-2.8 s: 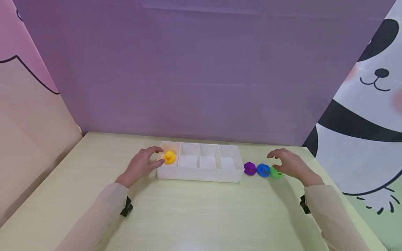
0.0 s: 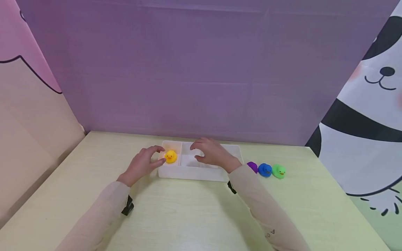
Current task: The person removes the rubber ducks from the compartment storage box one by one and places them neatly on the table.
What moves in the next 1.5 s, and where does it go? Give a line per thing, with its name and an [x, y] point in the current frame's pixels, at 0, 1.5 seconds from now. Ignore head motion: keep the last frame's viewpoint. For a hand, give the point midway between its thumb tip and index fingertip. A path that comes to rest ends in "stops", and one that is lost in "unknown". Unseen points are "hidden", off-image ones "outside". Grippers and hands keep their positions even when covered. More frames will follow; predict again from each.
right hand: [201, 152] [180, 152]

